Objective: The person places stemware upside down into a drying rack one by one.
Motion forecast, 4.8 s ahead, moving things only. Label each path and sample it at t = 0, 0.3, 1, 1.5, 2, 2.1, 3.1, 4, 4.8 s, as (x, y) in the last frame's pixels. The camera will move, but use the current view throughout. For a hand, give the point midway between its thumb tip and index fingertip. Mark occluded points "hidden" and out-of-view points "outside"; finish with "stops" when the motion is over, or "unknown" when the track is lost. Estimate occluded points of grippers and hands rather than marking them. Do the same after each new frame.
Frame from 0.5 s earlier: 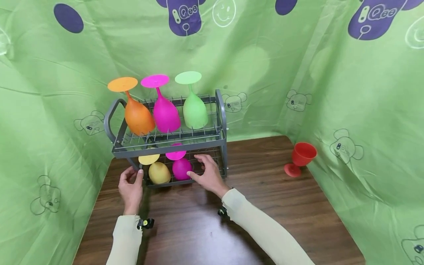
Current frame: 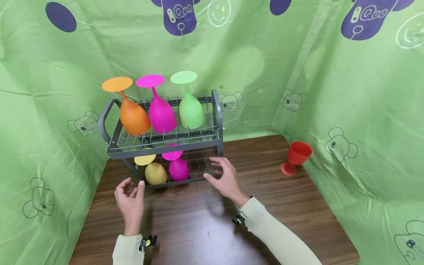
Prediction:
red plastic wine glass: (297, 156) (297, 156) (297, 156) (297, 156) (298, 156) (297, 156) (286, 155) (262, 162) (229, 191)
left hand: (132, 183) (146, 189) (177, 201) (185, 206) (190, 212) (191, 212) (190, 212) (190, 209) (200, 210)
right hand: (205, 168) (222, 167) (261, 166) (294, 159) (303, 157) (303, 157) (291, 156) (267, 163) (230, 193)

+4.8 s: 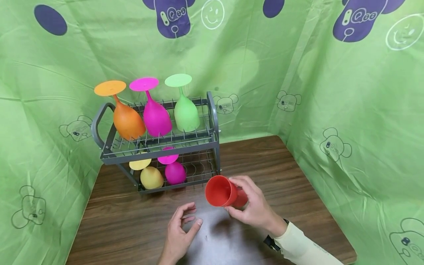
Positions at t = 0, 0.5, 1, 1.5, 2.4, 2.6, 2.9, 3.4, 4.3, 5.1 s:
red plastic wine glass: (225, 194) (217, 208) (216, 212) (216, 210) (211, 196) (212, 196) (214, 198) (214, 199) (204, 183) (198, 168)
left hand: (197, 214) (200, 213) (205, 215) (203, 213) (192, 209) (194, 210) (197, 209) (196, 210) (159, 194) (121, 176)
right hand: (226, 196) (215, 212) (212, 218) (211, 215) (221, 205) (220, 202) (217, 202) (216, 203) (205, 186) (198, 170)

